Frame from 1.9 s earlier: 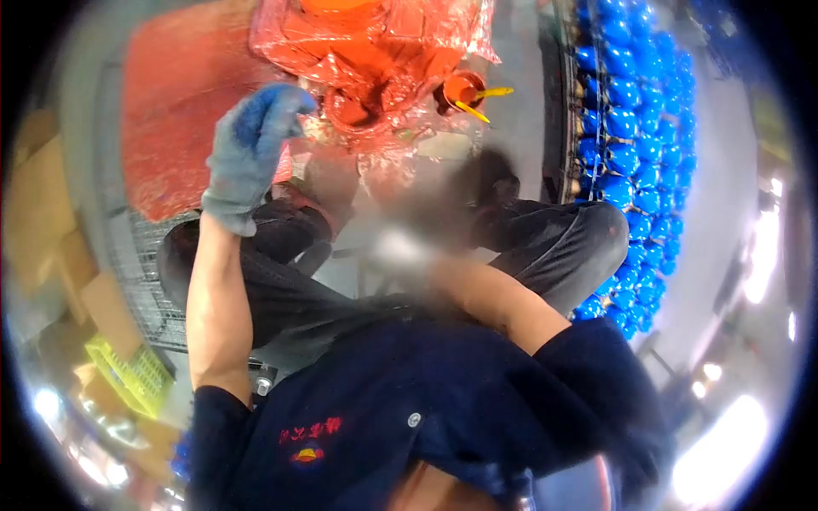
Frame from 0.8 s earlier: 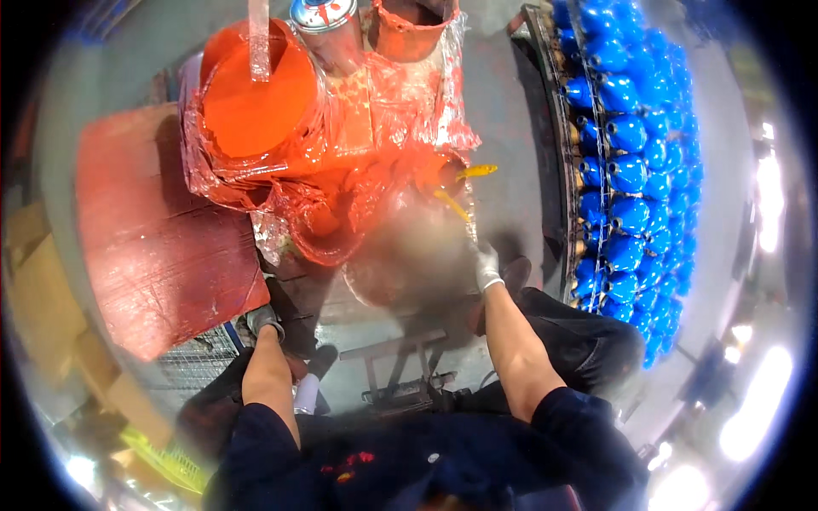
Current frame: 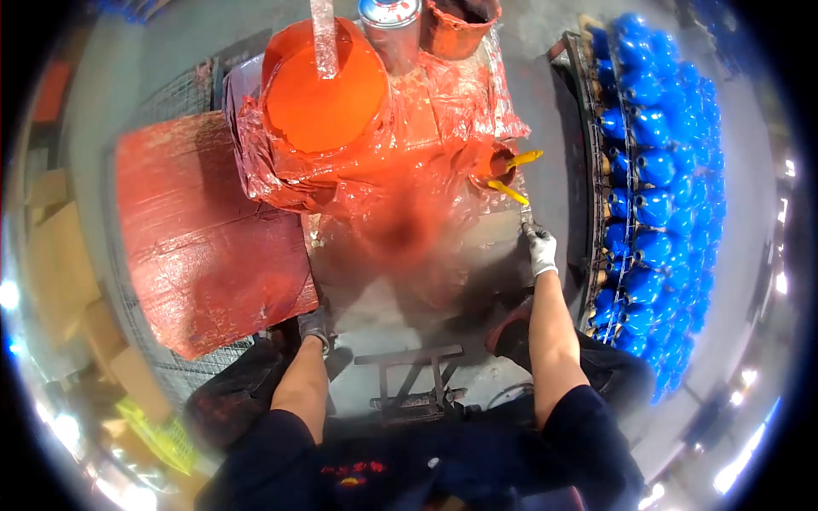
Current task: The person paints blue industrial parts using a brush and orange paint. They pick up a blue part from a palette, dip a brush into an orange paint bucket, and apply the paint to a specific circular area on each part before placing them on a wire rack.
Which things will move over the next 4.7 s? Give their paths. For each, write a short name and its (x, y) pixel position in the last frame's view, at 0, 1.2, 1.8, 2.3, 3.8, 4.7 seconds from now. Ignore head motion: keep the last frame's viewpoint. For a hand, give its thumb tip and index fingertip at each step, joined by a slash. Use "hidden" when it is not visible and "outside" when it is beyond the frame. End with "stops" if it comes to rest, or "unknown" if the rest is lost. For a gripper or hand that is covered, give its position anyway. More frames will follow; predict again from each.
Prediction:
red paint-stained board: (211, 236) (211, 236) (211, 236) (211, 236) (235, 224) (252, 217)
white spray can: (313, 394) (313, 394) (313, 394) (313, 394) (313, 394) (328, 357)
plastic-covered paint stand: (383, 147) (381, 142) (382, 152) (366, 216) stops
left hand: (319, 305)/(312, 305) (312, 285)/(303, 287) (314, 285)/(310, 283) (336, 266)/(326, 262) (224, 351)/(222, 305) (331, 376)/(313, 356)
right hand: (522, 224)/(523, 226) (525, 229)/(525, 228) (533, 235)/(534, 234) (481, 237)/(488, 231) (183, 208)/(187, 131) (228, 193)/(239, 143)

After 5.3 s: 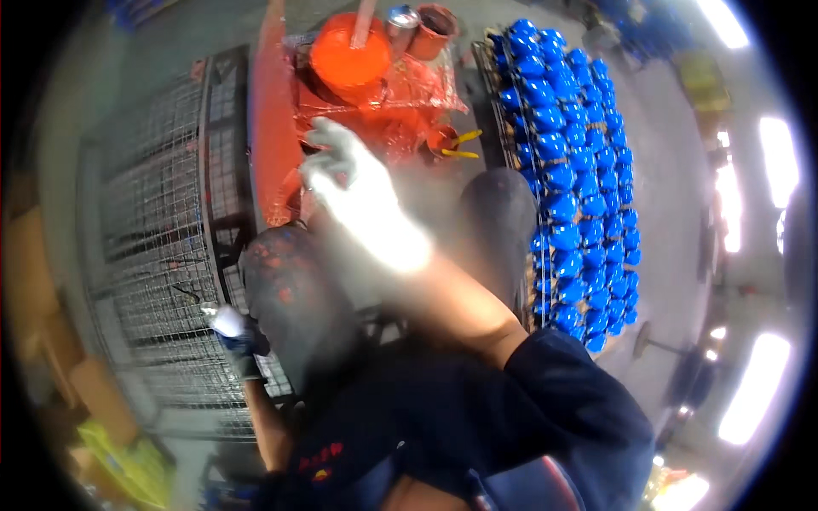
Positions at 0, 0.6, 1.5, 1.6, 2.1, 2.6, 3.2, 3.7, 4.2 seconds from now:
red paint-stained board: (274, 121) (278, 102) (265, 94) (269, 79) (268, 126) (263, 120) stops
white spray can: (225, 321) (579, 206) hidden hidden hidden hidden hidden hidden hidden
wire mesh rack: (160, 249) (160, 249) (160, 249) (160, 249) (160, 249) (184, 266) (190, 278) (204, 291) (171, 235)
left hand: (243, 324)/(223, 316) (289, 131)/(226, 99) (272, 144)/(248, 134) (279, 135)/(260, 131) (224, 267)/(210, 248) (283, 394)/(289, 375) (294, 394)/(300, 378) (302, 392)/(314, 376) (229, 293)/(230, 291)
right hand: (307, 176)/(322, 127) (541, 221)/(561, 196) (496, 264)/(496, 256) (528, 227)/(528, 214) (177, 146)/(177, 141) (224, 244)/(230, 243) (236, 237)/(240, 235) (247, 236)/(252, 233) (293, 267)/(292, 253)

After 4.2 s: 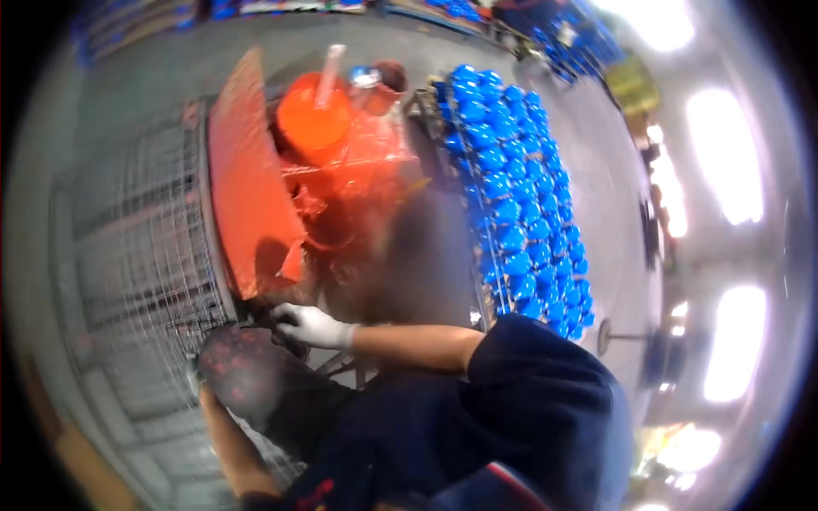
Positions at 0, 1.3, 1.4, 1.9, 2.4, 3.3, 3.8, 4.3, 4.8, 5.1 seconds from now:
white spray can: hidden hidden hidden (465, 322) (465, 322) (465, 322) (465, 322) (465, 325) (452, 312) (454, 311)
flat metal tool: hidden (475, 196) (467, 187) (435, 150) (404, 134) (404, 134) (404, 134) (404, 134) (404, 134) hidden
left hand: (204, 355)/(204, 353) (380, 380)/(369, 372) (377, 364)/(367, 357) (367, 331)/(356, 320) (244, 197)/(200, 176) (221, 190)/(207, 186) (243, 177)/(217, 165) (268, 194)/(215, 173) (233, 173)/(182, 152) (216, 110)/(173, 100)
right hand: (282, 327)/(278, 315) (503, 182)/(493, 188) (467, 184)/(458, 190) (481, 159)/(466, 161) (526, 271)/(516, 270) (496, 299)/(489, 302) (411, 345)/(410, 348) (453, 329)/(474, 324) (448, 315)/(460, 301) (456, 279)/(462, 268)

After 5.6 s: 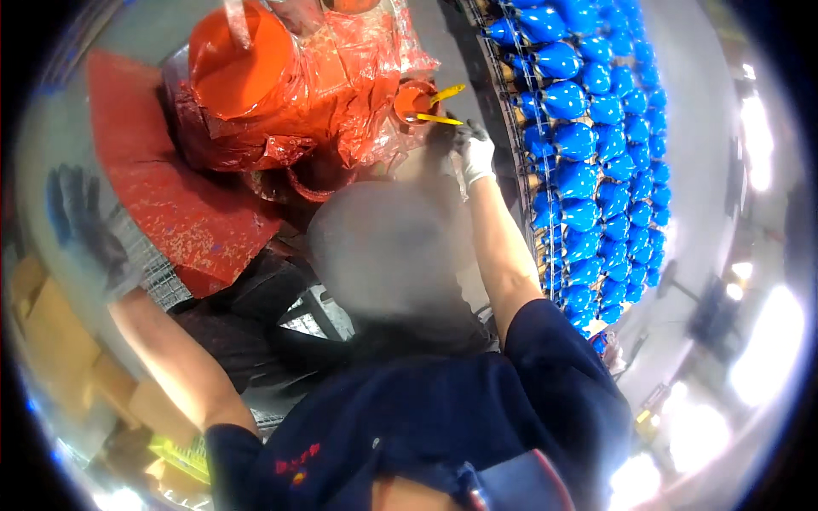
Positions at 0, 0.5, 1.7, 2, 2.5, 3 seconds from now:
wide yellow-handled paintbrush: (447, 93) (442, 94) outside (207, 69) (187, 119) (107, 145)
left hand: (67, 182)/(59, 167) (75, 225)/(58, 188) (68, 154)/(62, 143) (59, 173)/(56, 159) (67, 189)/(67, 170) (75, 191)/(79, 169)
right hand: (466, 126)/(472, 115) (434, 99)/(435, 95) outside (277, 34)/(274, 12) (215, 77)/(215, 64) (133, 127)/(127, 110)

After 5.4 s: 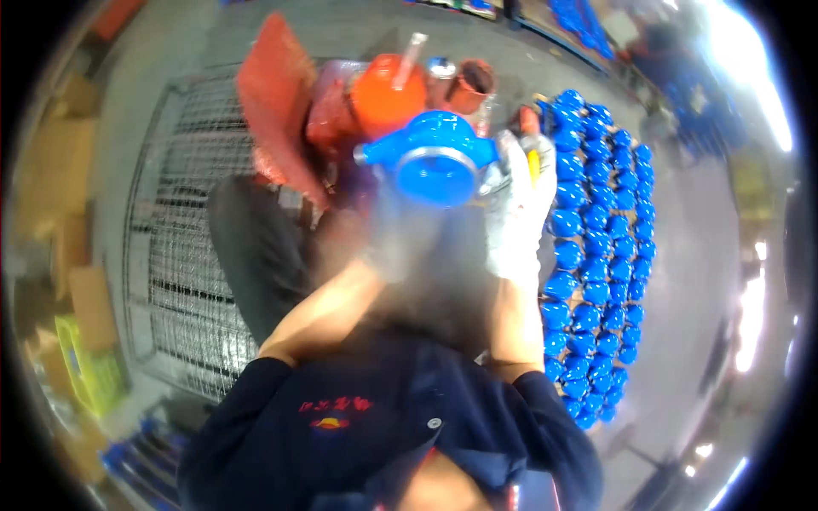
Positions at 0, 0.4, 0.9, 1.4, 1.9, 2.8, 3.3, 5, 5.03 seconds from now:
white spray can: hidden hidden hidden hidden hidden (483, 335) (475, 326) (303, 204) (304, 200)
wide yellow-handled paintbrush: (532, 147) (392, 218) (441, 190) (476, 172) (507, 109) (512, 303) (501, 306) (361, 164) (365, 160)
blue valve housing: (432, 158) (309, 173) (325, 190) (304, 115) (326, 107) (291, 128) (314, 164) (268, 139) (268, 140)
left hand: (371, 162)/(429, 147) (273, 193)/(305, 148) (330, 209)/(329, 159) (242, 116)/(324, 97) (279, 121)/(337, 93) (284, 128)/(321, 119) (278, 154)/(324, 153) (277, 172)/(283, 137) (276, 174)/(284, 136)
right hand: (505, 139)/(518, 149) (362, 201)/(372, 210) (376, 217)/(369, 217) (447, 177)/(452, 175) (475, 120)/(483, 111) (498, 317)/(498, 310) (479, 331)/(479, 319) (299, 210)/(309, 155) (301, 207)/(316, 152)

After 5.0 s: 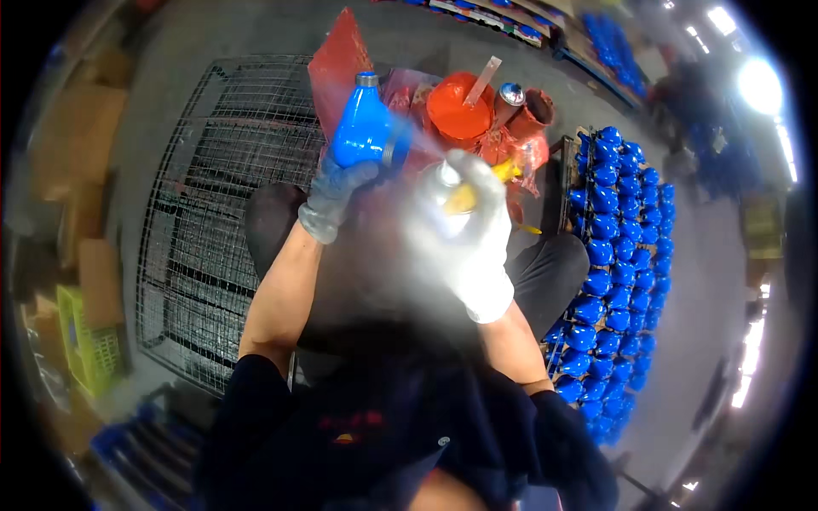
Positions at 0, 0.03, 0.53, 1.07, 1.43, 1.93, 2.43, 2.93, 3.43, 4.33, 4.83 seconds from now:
white spray can: (447, 202) (450, 198) (458, 200) (438, 210) (441, 206) (557, 194) (551, 146) (537, 135) stops
wide yellow-handled paintbrush: (498, 175) (503, 172) (515, 180) (495, 177) (497, 173) (618, 181) (585, 139) (584, 132) (541, 167) (487, 148) (510, 186)
blue valve housing: (367, 130) (367, 131) (373, 132) (371, 131) (376, 133) (368, 149) (372, 133) (393, 150) (382, 156) (371, 143) (400, 161)
left hand: (376, 166)/(378, 132) (377, 167)/(379, 131) (389, 166)/(383, 124) (386, 165)/(378, 119) (381, 170)/(387, 124) (321, 145)/(368, 137) (333, 127)/(386, 124) (344, 137)/(385, 141) (339, 143)/(392, 144) (329, 129)/(382, 135) (398, 167)/(396, 155)
right hand: (414, 208)/(458, 156) (417, 205)/(464, 154) (415, 209)/(464, 161) (409, 210)/(454, 157) (411, 209)/(458, 151) (562, 165)/(616, 153) (544, 138)/(569, 132) (556, 134)/(566, 124) (564, 177)/(549, 165) (486, 152)/(483, 144) (515, 182)/(511, 176)

